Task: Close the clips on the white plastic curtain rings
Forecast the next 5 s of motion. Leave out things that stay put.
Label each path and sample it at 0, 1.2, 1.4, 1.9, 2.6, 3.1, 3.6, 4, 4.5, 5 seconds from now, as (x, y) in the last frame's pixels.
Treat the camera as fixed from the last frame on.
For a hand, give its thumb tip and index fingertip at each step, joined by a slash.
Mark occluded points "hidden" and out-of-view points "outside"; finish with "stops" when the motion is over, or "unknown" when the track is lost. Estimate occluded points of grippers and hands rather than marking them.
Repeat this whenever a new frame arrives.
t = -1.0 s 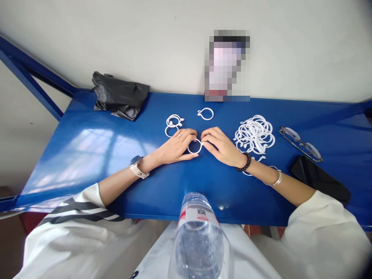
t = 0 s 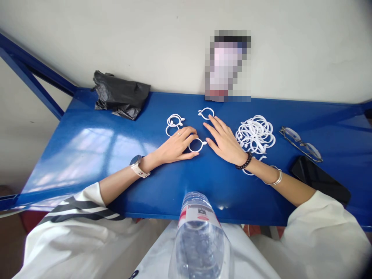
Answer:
white plastic curtain ring: (196, 145) (180, 128) stops
white plastic curtain ring: (208, 113) (205, 123) (206, 127) (200, 136) (198, 139) (198, 138) (196, 139) (195, 140) stops
left hand: (199, 154)/(200, 141) (184, 131)/(181, 119) (186, 133)/(186, 120) (191, 139)/(195, 129) (191, 140)/(197, 139) (192, 141)/(197, 139) (195, 144)/(196, 143) (197, 147)/(193, 148) (197, 149)/(195, 148) (197, 151)/(196, 149)
right hand: (207, 138)/(202, 123) (208, 137)/(204, 131) (209, 136)/(205, 133) (204, 140)/(204, 141) (203, 143)/(202, 145) (204, 143)/(202, 145) (205, 143)/(200, 139) (203, 145)/(205, 145) (201, 148)/(203, 144) (201, 148)/(202, 144)

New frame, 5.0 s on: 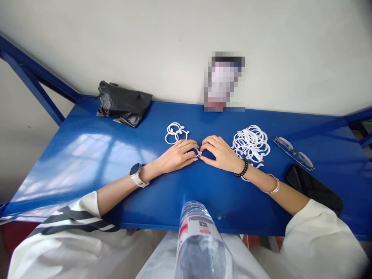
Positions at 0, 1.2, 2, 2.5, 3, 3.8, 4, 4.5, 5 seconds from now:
white plastic curtain ring: (195, 151) (194, 148) (194, 152) (195, 155) (195, 155) (189, 141) (185, 137) (181, 135) (186, 140)
left hand: (196, 159)/(195, 156) (197, 156)/(198, 140) (198, 159)/(197, 147) (198, 163)/(197, 150) (198, 165)/(198, 152) (192, 147)/(191, 135) (187, 140)/(185, 128) stops
right hand: (200, 156)/(201, 152) (204, 149)/(201, 148) (203, 151)/(200, 152) (203, 153)/(201, 155) (203, 153)/(203, 157) (210, 142)/(210, 134) (210, 143)/(210, 133) (210, 143)/(210, 133) (205, 148)/(200, 142)

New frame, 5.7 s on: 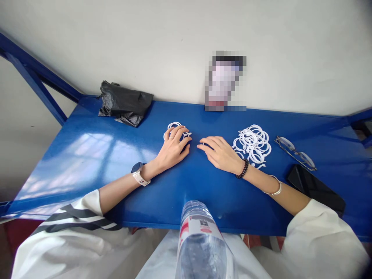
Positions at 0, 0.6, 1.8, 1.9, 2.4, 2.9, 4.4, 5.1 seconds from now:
white plastic curtain ring: (209, 145) (205, 147) (198, 150) (196, 149) (196, 147) (196, 149) (197, 153) (195, 155)
left hand: (188, 144)/(192, 141) (191, 147)/(198, 143) (197, 156)/(195, 152) (197, 155)/(196, 150) (196, 153)/(201, 141) (196, 154)/(201, 145) (199, 160)/(199, 148) (199, 162)/(197, 150)
right hand: (207, 151)/(197, 147) (202, 154)/(198, 143) (205, 147)/(202, 144) (204, 148)/(203, 145) (205, 147)/(203, 146) (205, 147)/(203, 147) (203, 153)/(203, 151) (203, 154)/(201, 153)

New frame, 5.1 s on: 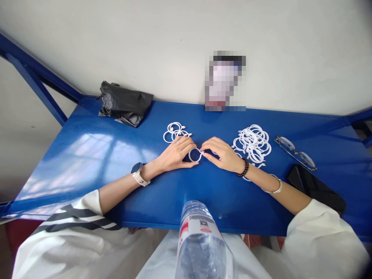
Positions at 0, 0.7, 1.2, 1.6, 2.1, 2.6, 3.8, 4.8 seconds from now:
white plastic curtain ring: (195, 155) (195, 156) (194, 154) (187, 139) (186, 137) (188, 139) (186, 135) (186, 135)
left hand: (199, 162)/(197, 149) (199, 162)/(197, 151) (198, 159)/(198, 149) (189, 142)/(190, 130) (188, 141)/(189, 129) (192, 147)/(196, 138) (194, 152)/(200, 149) (193, 153)/(202, 150)
right hand: (203, 154)/(201, 153) (203, 154)/(204, 157) (203, 153)/(202, 153) (210, 142)/(205, 143) (207, 150)/(201, 142) (203, 154)/(198, 142) (205, 152)/(197, 144) (206, 149)/(199, 145)

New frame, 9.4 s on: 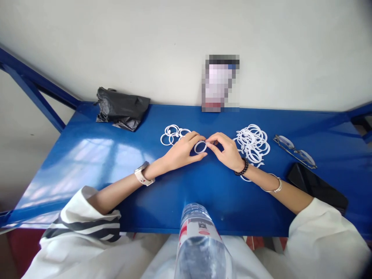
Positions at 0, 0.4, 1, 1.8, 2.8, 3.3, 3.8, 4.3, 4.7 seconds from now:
white plastic curtain ring: (200, 147) (200, 149) (199, 148) (197, 152) (191, 141) (191, 138) hidden hidden hidden
white plastic curtain ring: hidden hidden hidden hidden hidden hidden (224, 138) (212, 138) (207, 137)
left hand: (208, 153)/(208, 141) (206, 152)/(206, 147) (206, 150)/(205, 146) (205, 156)/(202, 153) (196, 139)/(195, 135) (195, 140)/(195, 132) (195, 143)/(200, 139) (197, 145)/(207, 141) (203, 148)/(204, 146)
right hand: (207, 143)/(206, 144) (206, 143)/(206, 144) (207, 145)/(208, 150) (205, 150)/(206, 155) (208, 144)/(211, 132) (212, 143)/(213, 132) (207, 150)/(199, 147) (204, 155)/(196, 157) (208, 150)/(200, 150)

